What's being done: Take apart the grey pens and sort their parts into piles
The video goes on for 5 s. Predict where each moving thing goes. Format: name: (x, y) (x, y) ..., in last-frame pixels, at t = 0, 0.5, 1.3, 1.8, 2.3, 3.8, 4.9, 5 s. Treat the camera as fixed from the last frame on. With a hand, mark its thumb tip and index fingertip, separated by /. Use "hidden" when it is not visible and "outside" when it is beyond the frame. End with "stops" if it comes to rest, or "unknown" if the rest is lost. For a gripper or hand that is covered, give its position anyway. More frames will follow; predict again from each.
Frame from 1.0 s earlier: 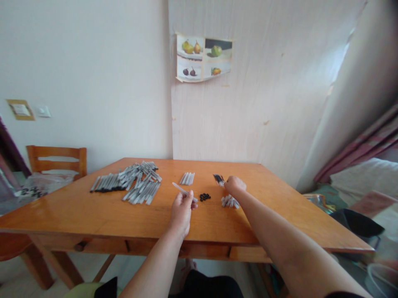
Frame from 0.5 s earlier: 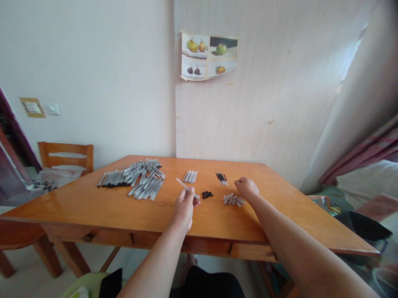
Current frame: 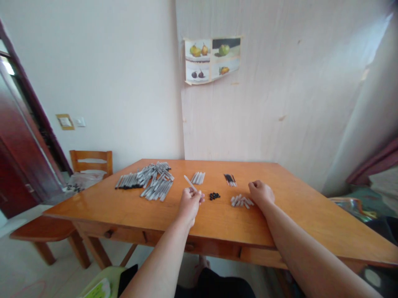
translucent grey pen barrel: (193, 186) (187, 175) (193, 176) stops
left hand: (202, 190)/(196, 190) (185, 184)/(186, 187) (188, 181)/(189, 182) (188, 181)/(190, 182) (186, 181)/(187, 179) (156, 183)/(154, 184) (175, 176)/(176, 176) (183, 180)/(183, 180)
right hand: (251, 183)/(251, 188) (247, 181)/(248, 186) (246, 180)/(246, 185) (245, 179)/(245, 184) stops

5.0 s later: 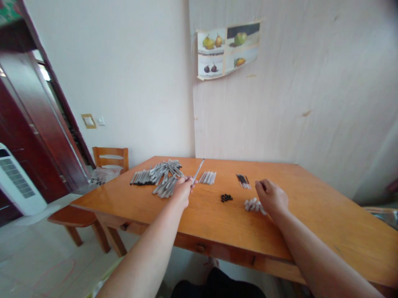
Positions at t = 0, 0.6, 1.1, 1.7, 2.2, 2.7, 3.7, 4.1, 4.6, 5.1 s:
grey pen: (197, 172) (220, 188) (221, 193) (207, 197) (207, 198) (209, 196) (197, 192) (199, 192) (200, 192) (204, 191)
translucent pen cap: hidden hidden hidden hidden hidden hidden (235, 218) (271, 215) (277, 220) (275, 221)
left hand: (194, 179)/(194, 179) (215, 199)/(214, 199) (220, 200)/(221, 198) (210, 197)/(209, 198) (210, 194)/(209, 196) (213, 191)/(211, 195) (203, 189)/(201, 193) (204, 191)/(203, 194) (206, 190)/(204, 193) (209, 193)/(207, 194)
right hand: (258, 183)/(258, 188) (218, 201)/(218, 208) (218, 210)/(216, 213) (215, 210)/(214, 215) (216, 210)/(217, 213) (217, 210)/(219, 212) (230, 212)/(228, 211) (270, 210)/(268, 210) (274, 216)/(272, 213) (276, 210)/(275, 211)

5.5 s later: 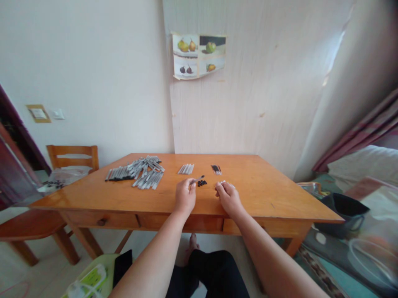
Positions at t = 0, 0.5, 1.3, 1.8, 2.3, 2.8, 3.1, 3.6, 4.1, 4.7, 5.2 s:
grey pen: (195, 180) (201, 188) (193, 182) stops
right hand: (218, 183)/(217, 192) (211, 186)/(212, 196) (207, 185)/(205, 196) (205, 190)/(206, 198) (204, 190)/(204, 199) (204, 192)/(204, 198) (205, 190)/(204, 198) (204, 192)/(204, 198) stops

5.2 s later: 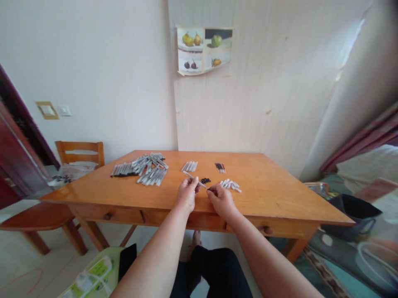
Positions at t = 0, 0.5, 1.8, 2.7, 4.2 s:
grey pen: (197, 180) (192, 179) (188, 179) (187, 179) (180, 163)
small black end plug: (208, 190) (210, 191) (212, 182) (209, 184) (209, 184)
black ink refill: hidden hidden hidden (206, 184) (224, 163)
left hand: (199, 178)/(196, 183) (195, 176)/(193, 181) (188, 175)/(188, 180) (191, 175)/(190, 181) (184, 162)/(184, 165)
right hand: (209, 192)/(209, 194) (211, 192)/(209, 194) (211, 184)/(213, 184) (213, 180)/(213, 185) (234, 171)/(235, 175)

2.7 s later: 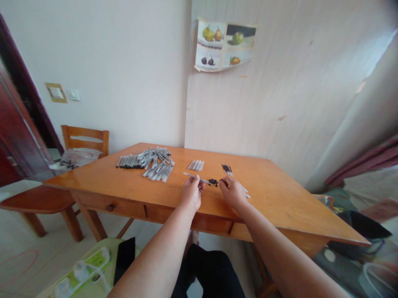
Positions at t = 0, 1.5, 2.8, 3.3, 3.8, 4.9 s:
grey pen: (196, 178) (188, 160) (183, 160) (185, 158) (190, 160) (190, 164)
black ink refill: (214, 185) (233, 165) (232, 170) (231, 169) hidden hidden
left hand: (200, 174)/(198, 180) (192, 159)/(191, 163) (189, 163)/(188, 162) (188, 164)/(188, 164) (188, 165)/(188, 164) (189, 167)/(190, 167)
right hand: (222, 182)/(221, 186) (243, 175)/(243, 179) (236, 173)/(236, 177) (234, 168)/(235, 172) (231, 166)/(233, 171) (232, 165)/(234, 170)

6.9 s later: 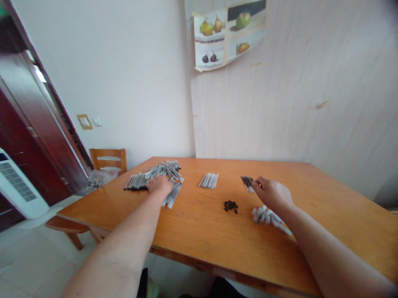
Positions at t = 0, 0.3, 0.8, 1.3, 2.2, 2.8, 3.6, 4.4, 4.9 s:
grey pen: hidden hidden hidden hidden hidden (222, 175) (226, 174) (208, 170) (209, 172)
translucent pen cap: hidden hidden hidden hidden hidden hidden hidden (266, 192) (268, 205)
left hand: (171, 180)/(167, 182) (175, 179)/(167, 181) (175, 178)/(169, 180) (180, 178)/(172, 178) unknown
right hand: (254, 183)/(257, 189) (253, 183)/(257, 189) (254, 183)/(258, 189) (255, 183)/(258, 188) (251, 183)/(254, 190) (236, 185)/(236, 195) (237, 185)/(240, 193) (266, 194)/(265, 196) (267, 201)/(266, 203)

